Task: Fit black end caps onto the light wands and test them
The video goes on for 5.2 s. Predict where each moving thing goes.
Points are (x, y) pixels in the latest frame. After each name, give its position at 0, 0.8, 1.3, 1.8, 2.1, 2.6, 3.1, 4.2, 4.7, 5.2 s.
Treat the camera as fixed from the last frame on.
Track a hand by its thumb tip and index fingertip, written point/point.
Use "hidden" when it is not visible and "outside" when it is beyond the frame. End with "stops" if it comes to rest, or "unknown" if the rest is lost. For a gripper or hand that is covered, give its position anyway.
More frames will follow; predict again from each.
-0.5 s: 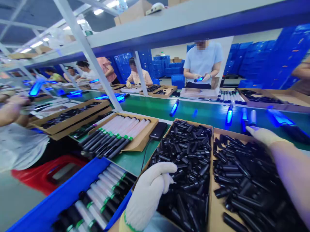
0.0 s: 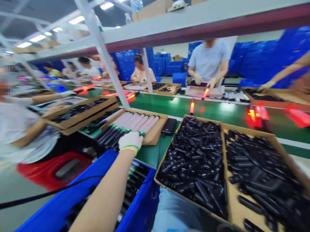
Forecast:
light wand with green band: (141, 134) (240, 183) (263, 198) (263, 200) (254, 194) (285, 222) (290, 220) outside outside (276, 228)
left hand: (142, 136)/(140, 138) (246, 184)/(256, 190) (258, 190)/(294, 230) (264, 198)/(289, 229) (256, 194)/(283, 220) (295, 218)/(294, 225) outside/(298, 220) (292, 218)/outside (291, 217)/outside (262, 205)/(267, 202)

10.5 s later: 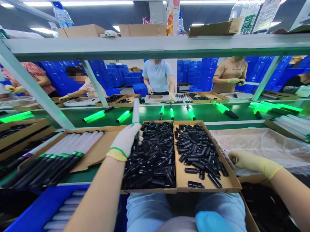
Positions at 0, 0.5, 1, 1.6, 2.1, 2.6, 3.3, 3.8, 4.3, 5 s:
light wand with green band: (136, 126) (195, 167) (192, 157) (187, 159) (203, 172) (205, 173) (202, 171) (195, 170) (162, 172) (130, 166)
blue battery: hidden (235, 154) (206, 186) (196, 186) (202, 198) hidden hidden hidden hidden hidden
blue battery: hidden hidden hidden hidden (233, 148) (207, 191) (198, 190) hidden hidden hidden
blue battery: hidden hidden hidden hidden hidden hidden hidden (199, 194) (166, 194) (134, 190)
left hand: (143, 127)/(144, 131) (192, 157)/(205, 170) (191, 153)/(203, 161) (186, 155)/(197, 159) (201, 162)/(212, 168) (198, 160)/(201, 155) (201, 161)/(206, 164) (194, 159)/(194, 157) (165, 157)/(170, 161) (131, 160)/(140, 162)
right hand: (237, 163)/(232, 163) (235, 156)/(237, 158) (210, 191)/(206, 189) (217, 172)/(206, 165) (232, 151)/(235, 155) (222, 192)/(206, 185) (224, 148)/(228, 152) (209, 190)/(195, 191) (187, 195)/(171, 189) (161, 162)/(160, 158)

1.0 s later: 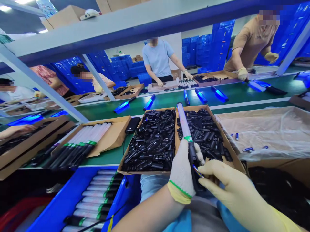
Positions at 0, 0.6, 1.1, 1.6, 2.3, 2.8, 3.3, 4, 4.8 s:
light wand with green band: (188, 144) (184, 146) (197, 159) (198, 158) (195, 157) (173, 158) (132, 162) (111, 156) (117, 157)
blue battery: (198, 172) (188, 172) (193, 183) hidden hidden hidden hidden hidden hidden
blue battery: hidden hidden (238, 132) (196, 179) (190, 176) hidden hidden hidden hidden
blue battery: hidden hidden hidden hidden hidden (189, 180) (156, 179) (130, 174) hidden
black plastic cap: hidden hidden hidden hidden hidden hidden hidden (157, 149) (153, 179)
left hand: (185, 140)/(198, 147) (180, 142)/(190, 146) (196, 149)/(206, 154) (192, 147)/(196, 142) (195, 148)/(201, 151) (186, 146)/(186, 144) (156, 145)/(161, 148) (126, 147)/(135, 149) (143, 148)/(151, 143)
right hand: (202, 177)/(198, 175) (210, 159)/(200, 152) (237, 136)/(240, 140) (212, 180)/(195, 173) (228, 133)/(233, 137) (199, 177)/(184, 177) (176, 181)/(159, 175) (154, 149)/(156, 145) (155, 176)/(152, 169)

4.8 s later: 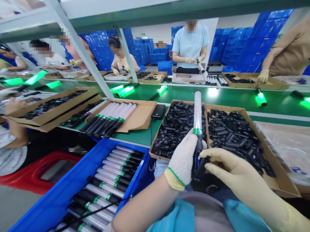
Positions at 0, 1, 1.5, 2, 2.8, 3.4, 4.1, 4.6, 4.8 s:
light wand with green band: (198, 137) (225, 90) (228, 92) (232, 94) (232, 94) hidden hidden hidden hidden
light wand with green band: (121, 120) (121, 120) (121, 120) (126, 112) (230, 147) (237, 144) (234, 146) (215, 142) (216, 143)
blue battery: hidden hidden hidden hidden hidden (296, 152) (256, 174) (233, 164) (221, 165)
left hand: (198, 134)/(200, 131) (170, 117)/(175, 125) (142, 117)/(142, 121) (128, 116)/(126, 119) (245, 146)/(234, 149) (247, 140)/(250, 148) (235, 140)/(246, 150) (218, 140)/(228, 149) (220, 139)/(227, 143)
right hand: (205, 165)/(198, 157) (222, 103)/(218, 104) unknown

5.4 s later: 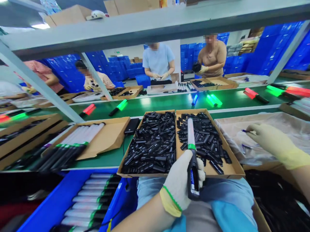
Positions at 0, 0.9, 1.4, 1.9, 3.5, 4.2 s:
light wand with green band: (192, 156) (207, 156) (201, 160) hidden hidden (171, 153)
blue battery: hidden (214, 161) (201, 182) hidden hidden hidden
blue battery: hidden hidden hidden hidden (192, 186) (178, 180)
left hand: (190, 151)/(201, 160) (199, 154)/(203, 155) (192, 154)/(196, 153) unknown

